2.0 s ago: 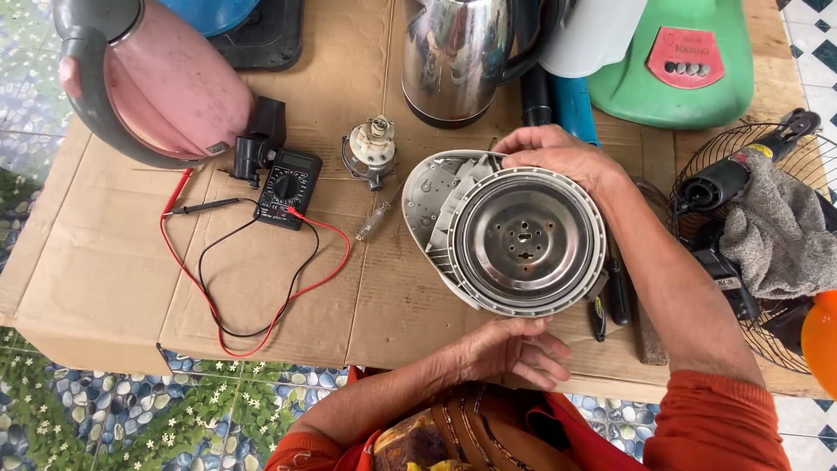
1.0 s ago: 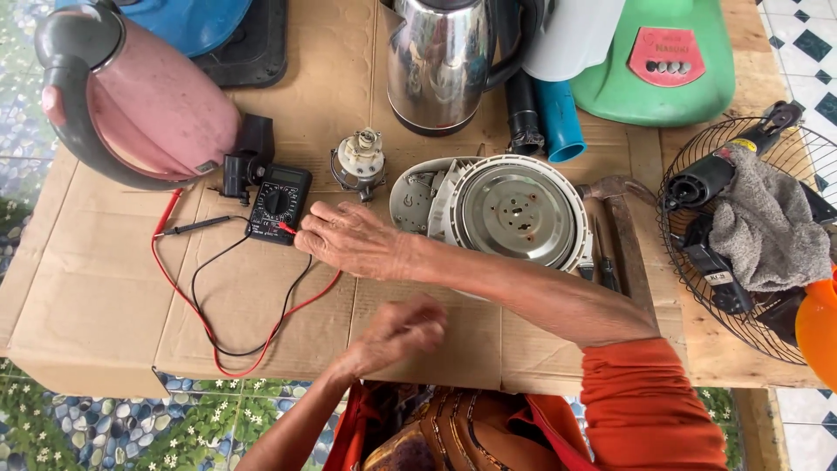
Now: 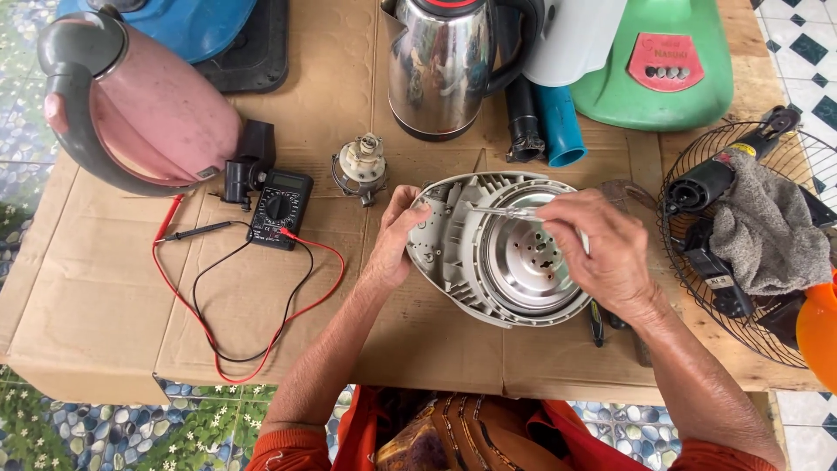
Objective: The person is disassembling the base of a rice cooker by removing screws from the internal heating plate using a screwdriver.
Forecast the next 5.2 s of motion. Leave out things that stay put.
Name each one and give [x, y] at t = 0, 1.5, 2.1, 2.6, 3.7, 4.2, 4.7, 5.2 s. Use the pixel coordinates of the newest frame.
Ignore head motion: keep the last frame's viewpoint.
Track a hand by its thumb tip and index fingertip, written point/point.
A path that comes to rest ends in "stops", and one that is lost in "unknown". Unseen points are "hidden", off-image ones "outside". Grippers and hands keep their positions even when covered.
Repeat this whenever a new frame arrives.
white rice cooker base with metal heating plate: [500, 249] [510, 218] [495, 209] [485, 208] [476, 205] stops
clear-handled screwdriver with brass cap: [515, 213] [525, 220] [503, 207] [475, 199] [470, 186] [481, 192] [479, 179] [472, 180]
left hand: [427, 206]/[425, 199] [435, 217]/[458, 167] [413, 195]/[435, 156] [404, 189]/[423, 156] [396, 186]/[412, 157] stops
right hand: [546, 220]/[542, 210] [539, 240]/[539, 219] [507, 217]/[513, 207] [471, 209]/[479, 194] [481, 187]/[477, 182] [485, 195]/[480, 189] [488, 179]/[484, 174] [453, 181]/[450, 168]

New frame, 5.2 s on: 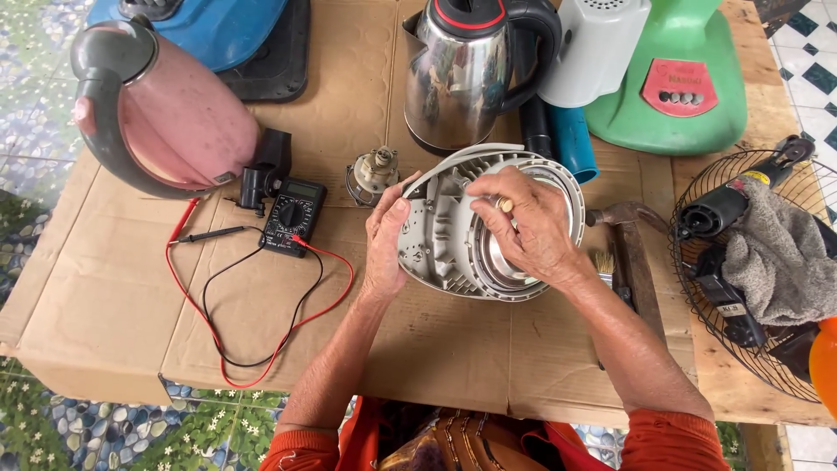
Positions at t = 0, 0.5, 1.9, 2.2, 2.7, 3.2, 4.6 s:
clear-handled screwdriver with brass cap: [487, 200] [491, 190] [491, 190] [491, 188] [490, 189] [490, 184] [486, 183]
right hand: [467, 199]/[465, 187] [478, 193]/[501, 188] [494, 199]/[495, 190] [492, 196]/[502, 180] [489, 194]/[523, 187] [526, 196]/[508, 187] [501, 186]/[502, 176]

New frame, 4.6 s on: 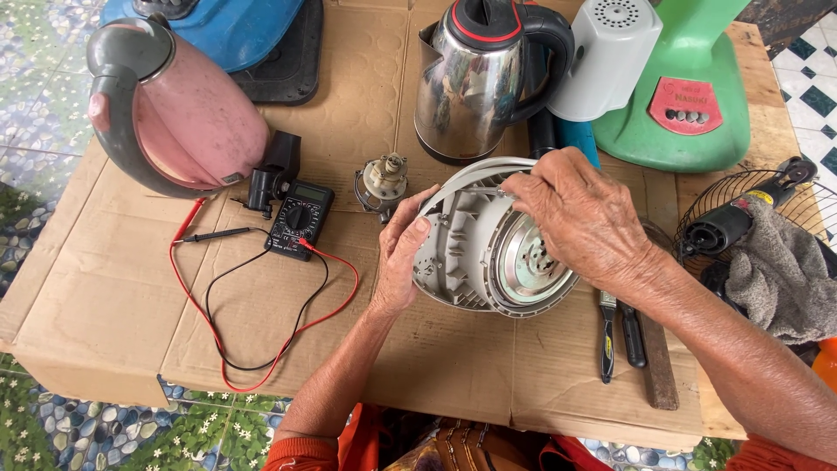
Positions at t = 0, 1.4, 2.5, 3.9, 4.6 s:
clear-handled screwdriver with brass cap: [500, 194] [499, 204] [507, 196] hidden [472, 197]
right hand: [515, 197]/[516, 187] [510, 212]/[531, 216] [512, 203]/[523, 193] [504, 193]/[510, 204] [501, 209]/[501, 210]

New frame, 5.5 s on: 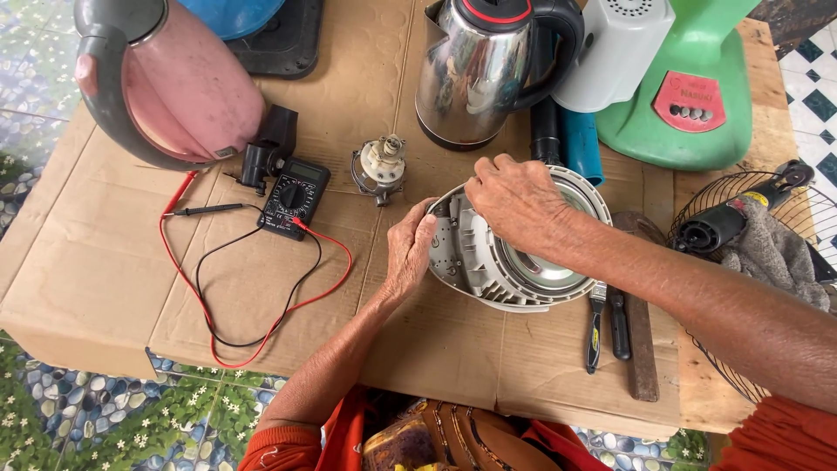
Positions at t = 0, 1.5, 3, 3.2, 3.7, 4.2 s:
left hand: [429, 216]/[440, 201] [445, 220]/[456, 191] stops
right hand: [485, 197]/[488, 193] [490, 198]/[496, 185] [476, 191]/[495, 178] [475, 191]/[490, 178] [473, 197]/[477, 177] [474, 187]/[483, 177]

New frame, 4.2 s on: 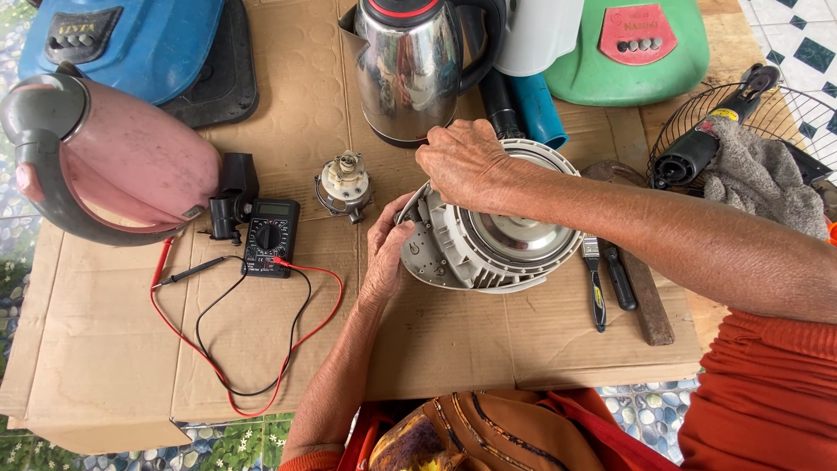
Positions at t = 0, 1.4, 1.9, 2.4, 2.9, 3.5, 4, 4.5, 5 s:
clear-handled screwdriver with brass cap: hidden hidden [408, 208] [411, 206] [430, 183] [435, 175] [434, 181] [457, 175] [458, 170]
left hand: [415, 224]/[419, 192] [418, 227]/[422, 193] [416, 217]/[418, 188] [432, 195]/[433, 179] [428, 185]/[437, 179] [413, 189]/[426, 177] [406, 200]/[422, 185] [421, 215]/[414, 189] [419, 214]/[413, 191]
right hand: [437, 182]/[443, 170] [452, 187]/[462, 198] [426, 186]/[422, 184] [444, 200]/[419, 181] [424, 183]/[426, 168] [426, 172]/[431, 157] [430, 183]/[432, 165] [447, 177]/[458, 156] [444, 172]/[452, 160]

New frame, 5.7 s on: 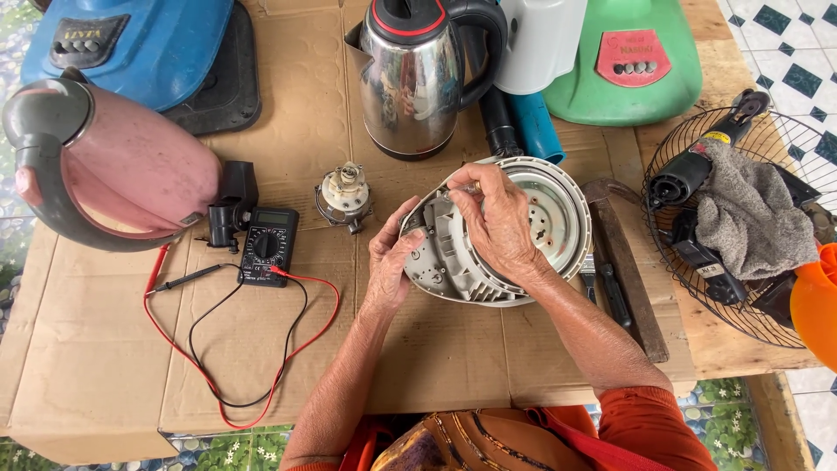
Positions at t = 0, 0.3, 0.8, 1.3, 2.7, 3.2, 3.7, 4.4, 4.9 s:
clear-handled screwdriver with brass cap: [464, 191] [479, 184] [478, 183] [476, 187] [462, 192] [460, 190] [444, 185] [456, 181] [456, 183]
right hand: [453, 190]/[455, 179] [470, 179]/[477, 173] [467, 178]/[472, 172] [462, 180]/[469, 175] [448, 190]/[454, 184] [448, 189]/[453, 182] [432, 185]/[443, 178] [448, 182]/[456, 174] [448, 182]/[456, 175]

